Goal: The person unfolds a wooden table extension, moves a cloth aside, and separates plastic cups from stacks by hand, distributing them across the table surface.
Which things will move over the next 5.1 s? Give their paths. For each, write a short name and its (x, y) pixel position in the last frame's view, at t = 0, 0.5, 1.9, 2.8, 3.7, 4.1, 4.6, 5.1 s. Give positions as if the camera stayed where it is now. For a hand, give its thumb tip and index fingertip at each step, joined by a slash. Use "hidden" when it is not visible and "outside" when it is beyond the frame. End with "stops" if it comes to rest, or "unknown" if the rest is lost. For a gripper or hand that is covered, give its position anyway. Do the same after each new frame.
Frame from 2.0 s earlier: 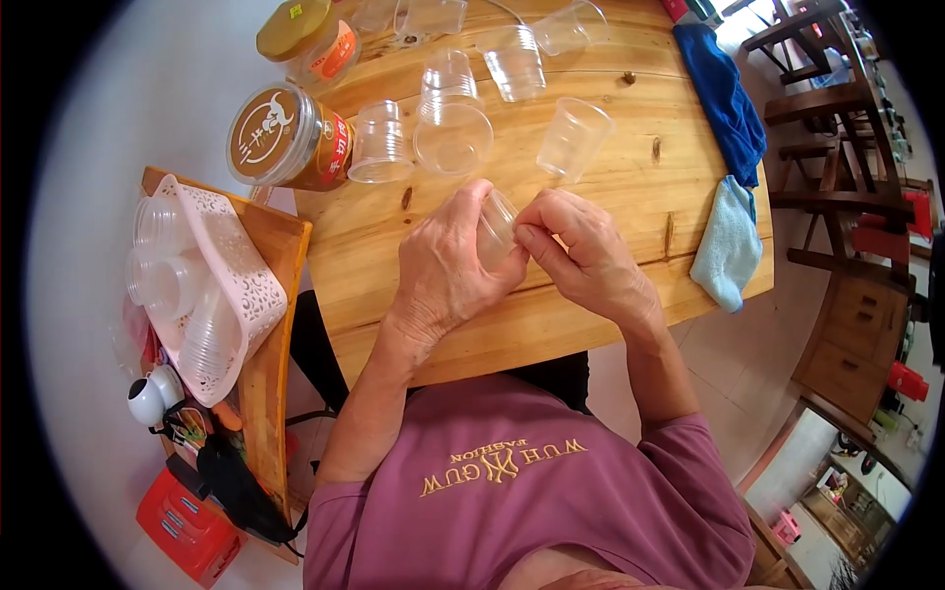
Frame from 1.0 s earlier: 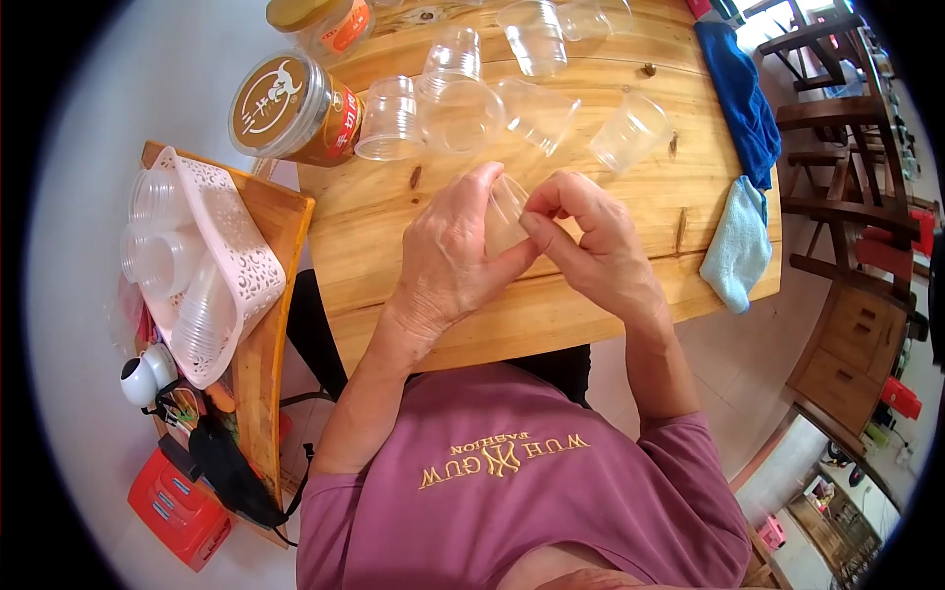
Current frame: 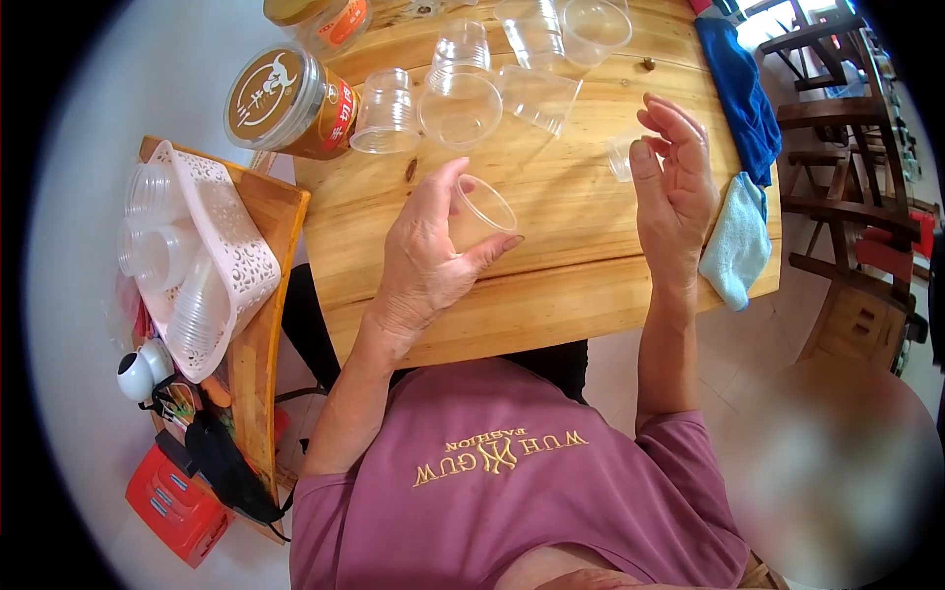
clear plastic cup: (475, 215) (513, 198) (428, 171) stops
stack of clear plastic cups: (155, 255) (155, 255) (156, 267) (445, 261) (493, 280) (489, 249) (541, 234) (536, 205)
left hand: (507, 240)/(461, 161) (500, 242)/(449, 157) (176, 274)/(163, 268) (407, 316)/(395, 304) (466, 326)/(454, 314) (475, 307)/(458, 286) (525, 285)/(516, 273) (503, 259)/(495, 254)
right hand: (634, 145)/(648, 106) (660, 188)/(660, 174) (578, 196)/(584, 159) (477, 338)/(492, 215) (653, 236)/(634, 190) (657, 227)/(631, 193) (604, 242)/(594, 195) (652, 211)/(643, 174)

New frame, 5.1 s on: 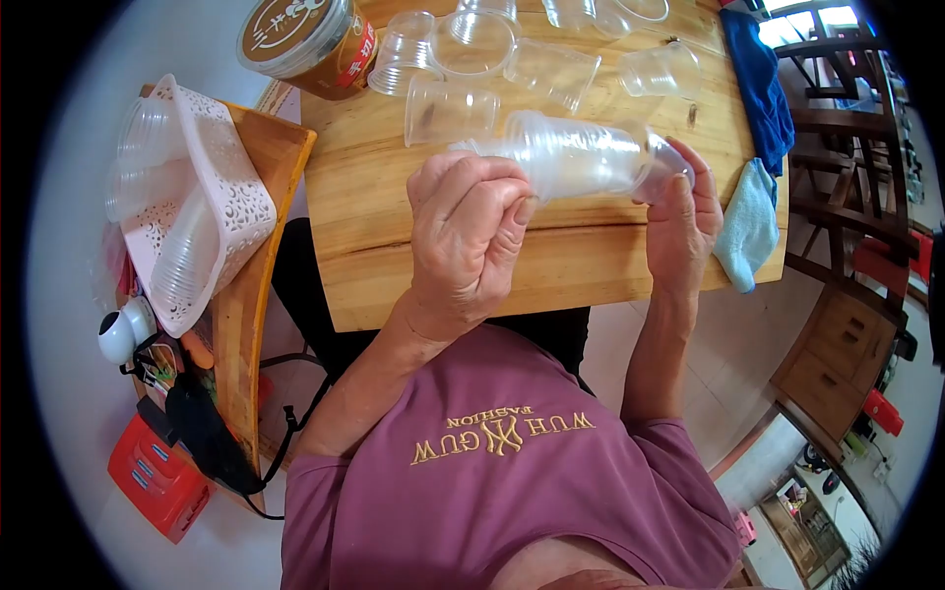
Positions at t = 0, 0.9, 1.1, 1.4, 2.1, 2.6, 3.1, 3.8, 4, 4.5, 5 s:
stack of clear plastic cups: (561, 158) (588, 174) (586, 163) (598, 172) (586, 166) (587, 170) (549, 144) (582, 153) (543, 135) (567, 136) (601, 141)
clear plastic cup: (661, 170) (691, 146) stops
clear plastic cup: hidden hidden hidden hidden (629, 178) (628, 182) (741, 82) (735, 99) stops
clear plastic cup: hidden hidden hidden hidden hidden hidden hidden (620, 161) (679, 110) (687, 56) (687, 56)
left hand: (530, 203)/(523, 196) (535, 184)/(530, 185) (527, 174)/(524, 177) (550, 190)/(546, 188) (569, 199)/(555, 199) (562, 196)/(552, 202) (494, 169)/(502, 175) (560, 174)/(572, 180) (518, 160)/(544, 171) (536, 163)/(562, 168) (590, 184)/(594, 166)
right hand: (678, 175)/(669, 141) (588, 225)/(625, 155) (618, 221)/(653, 155) (613, 218)/(642, 155) (625, 223)/(654, 152) (629, 230)/(654, 153) (748, 104)/(757, 100) (611, 215)/(642, 107) (698, 141)/(704, 90) (712, 61)/(744, 38) (609, 197)/(634, 100)

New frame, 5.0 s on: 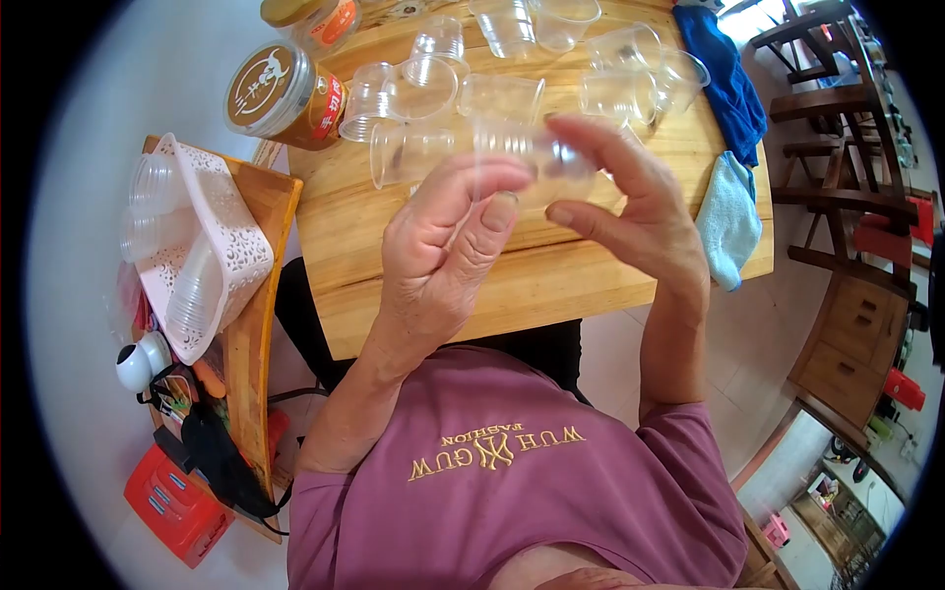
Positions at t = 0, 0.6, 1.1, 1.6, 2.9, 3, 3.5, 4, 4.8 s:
stack of clear plastic cups: (524, 162) (462, 203) (472, 220) (443, 220) (440, 230) (448, 234) (468, 238) (441, 227) (484, 242)
clear plastic cup: (554, 159) (567, 75) stops
clear plastic cup: hidden hidden hidden (544, 202) (493, 69) stops
clear plastic cup: hidden hidden hidden hidden hidden hidden (498, 233) (565, 157) (599, 124)
left hand: (507, 204)/(519, 187) (444, 235)/(427, 230) (436, 243)/(439, 248) (415, 246)/(428, 237) (411, 243)/(429, 254) (417, 246)/(436, 257) (426, 249)/(450, 261) (405, 241)/(430, 255) (436, 255)/(455, 255)
right hand: (547, 213)/(558, 117) (578, 154)/(601, 101) (512, 250)/(509, 179) (540, 241)/(541, 178) (562, 221)/(587, 144) (553, 210)/(590, 133) (517, 266)/(520, 196) (571, 201)/(612, 137) (508, 274)/(508, 201)

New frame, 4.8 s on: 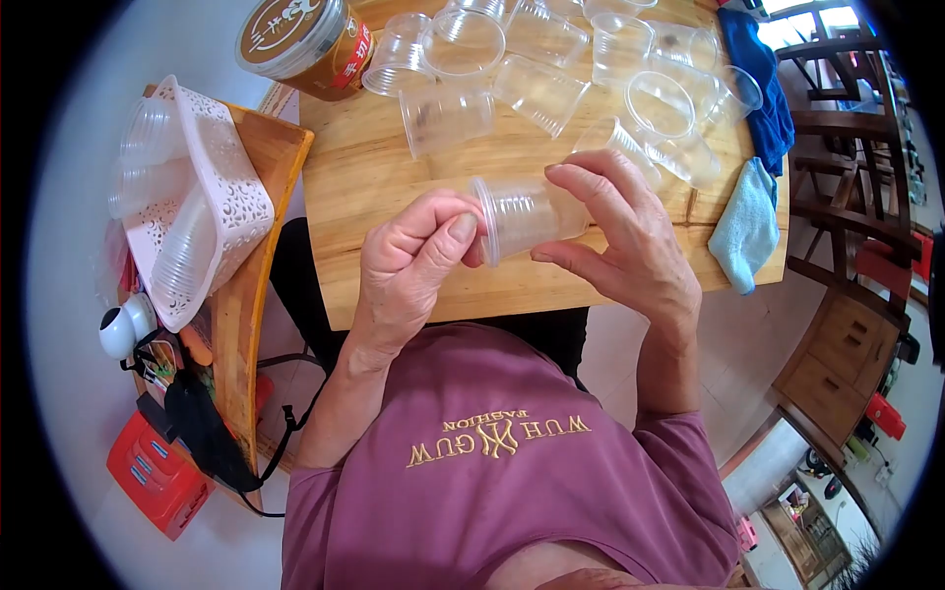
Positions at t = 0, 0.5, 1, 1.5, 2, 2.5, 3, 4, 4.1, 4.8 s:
stack of clear plastic cups: (532, 215) (536, 214) (533, 216) (451, 171) outside outside stops
clear plastic cup: (546, 212) (549, 217) (553, 218) (663, 33) outside hidden hidden hidden hidden hidden
left hand: (470, 224)/(489, 226) (482, 232)/(493, 236) (467, 233)/(476, 238) (387, 189)/(412, 195) (443, 36)/(456, 1) unknown
right hand: (541, 252)/(554, 175) (540, 259)/(557, 182) (546, 269)/(568, 190) (626, 122)/(715, 39) (631, 183)/(661, 125) (607, 203)/(618, 180) (603, 209)/(613, 192) (570, 233)/(571, 219) (557, 232)/(556, 220) (534, 242)/(534, 233)

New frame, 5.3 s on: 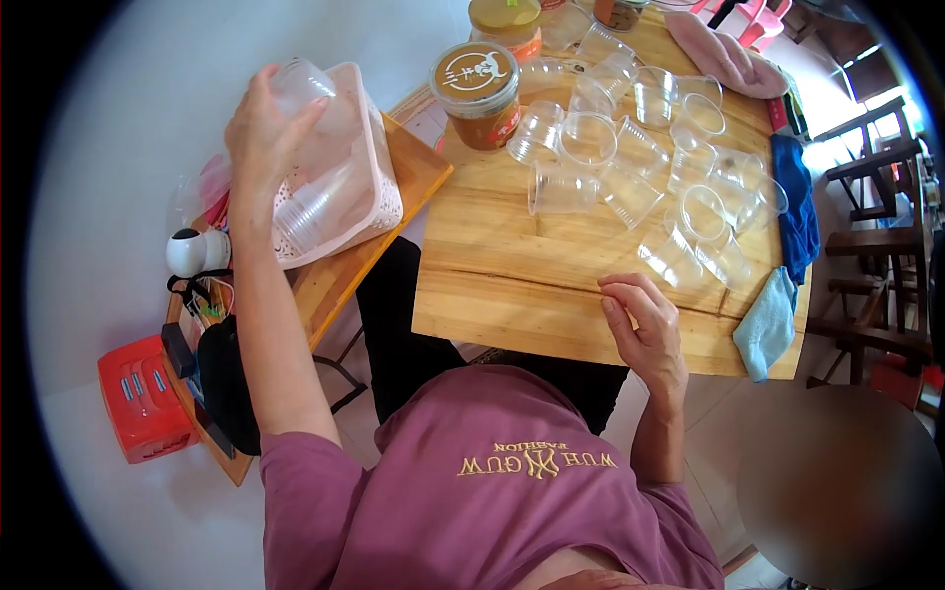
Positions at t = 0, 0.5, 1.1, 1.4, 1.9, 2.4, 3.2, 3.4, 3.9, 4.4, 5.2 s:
stack of clear plastic cups: (300, 91) (400, 200) (548, 260) (559, 265) (559, 270) (553, 274) (564, 273) (569, 276) (567, 276) (567, 272) (568, 281)
clear plastic cup: hidden hidden hidden hidden (608, 242) (718, 173) (718, 173) (718, 173) hidden hidden hidden
clear plastic cup: hidden hidden hidden hidden hidden hidden hidden (601, 257) (730, 144) stops
clear plastic cup: hidden hidden hidden hidden hidden hidden hidden hidden hidden (580, 265) (624, 89)
left hand: (320, 99)/(280, 69) (367, 247)/(284, 81) (576, 290)/(556, 209) (578, 292)/(564, 217) (585, 283)/(568, 236) (582, 288)/(559, 241) (588, 300)/(573, 239) (593, 295)/(573, 235) (591, 297)/(566, 237) (584, 300)/(576, 234) (591, 307)/(568, 241)
right hand: (607, 297)/(608, 291) (574, 317)/(587, 270) (557, 324)/(562, 286) (619, 282)/(626, 263) (638, 262)/(640, 256) (633, 240)/(640, 212) (586, 283)/(594, 277) (621, 252)/(629, 250) (641, 215)/(652, 187) (575, 285)/(589, 285) (681, 181)/(706, 149)

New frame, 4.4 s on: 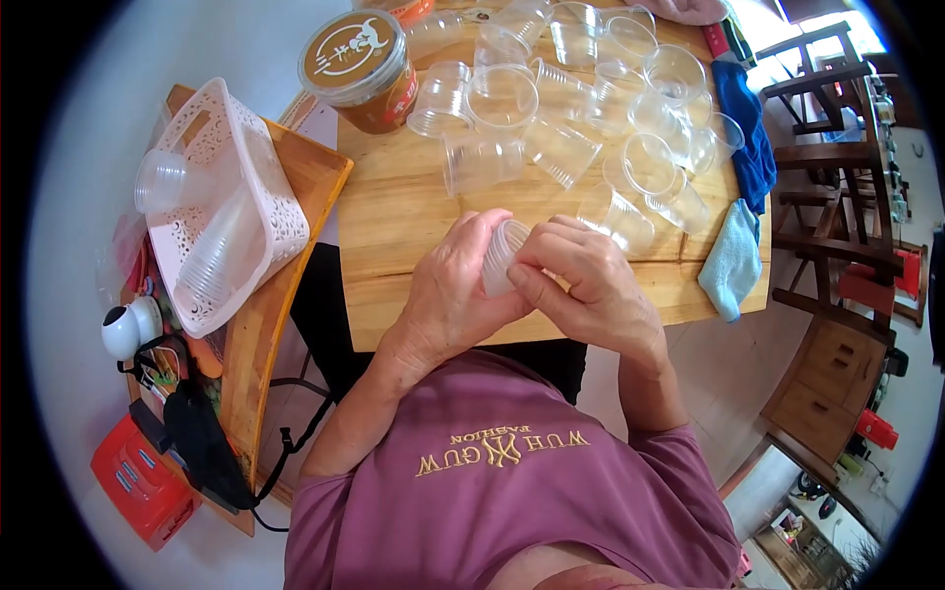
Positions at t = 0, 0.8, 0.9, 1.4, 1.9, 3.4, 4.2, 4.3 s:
clear plastic cup: (517, 251) (541, 31) (541, 31) (541, 31) (541, 31) hidden hidden hidden
clear plastic cup: hidden hidden hidden (510, 250) (638, 69) hidden hidden hidden
clear plastic cup: hidden hidden hidden hidden hidden (585, 135) (604, 12) (604, 12)
left hand: (529, 287)/(506, 213) (539, 293)/(498, 221) (540, 293)/(497, 219) (530, 289)/(501, 212) (540, 293)/(493, 209) (545, 286)/(505, 194) stops
right hand: (515, 278)/(532, 275) (631, 139)/(660, 95) (597, 171)/(624, 119) (516, 276)/(528, 268) (651, 149)/(687, 107) (649, 146)/(662, 149) (521, 282)/(536, 273) (520, 286)/(535, 276)

